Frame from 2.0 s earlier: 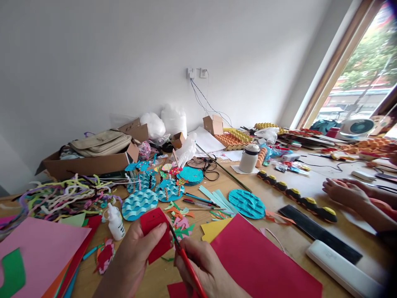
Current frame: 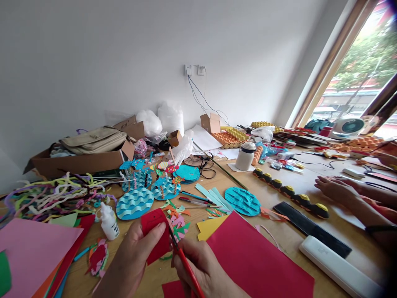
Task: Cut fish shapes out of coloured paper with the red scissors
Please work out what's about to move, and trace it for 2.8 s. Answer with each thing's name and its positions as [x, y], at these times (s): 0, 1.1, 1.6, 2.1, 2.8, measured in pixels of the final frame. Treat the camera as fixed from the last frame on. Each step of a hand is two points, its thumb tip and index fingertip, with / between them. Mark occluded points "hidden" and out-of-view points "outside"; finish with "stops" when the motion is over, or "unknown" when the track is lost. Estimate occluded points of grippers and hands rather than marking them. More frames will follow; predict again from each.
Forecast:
small folded red paper: [156, 233] [155, 236] [152, 239] [150, 238] [149, 240]
left hand: [169, 221]/[169, 222] [166, 223]/[170, 222] [166, 226]/[169, 229] [164, 225]/[163, 227] [165, 228]/[166, 230]

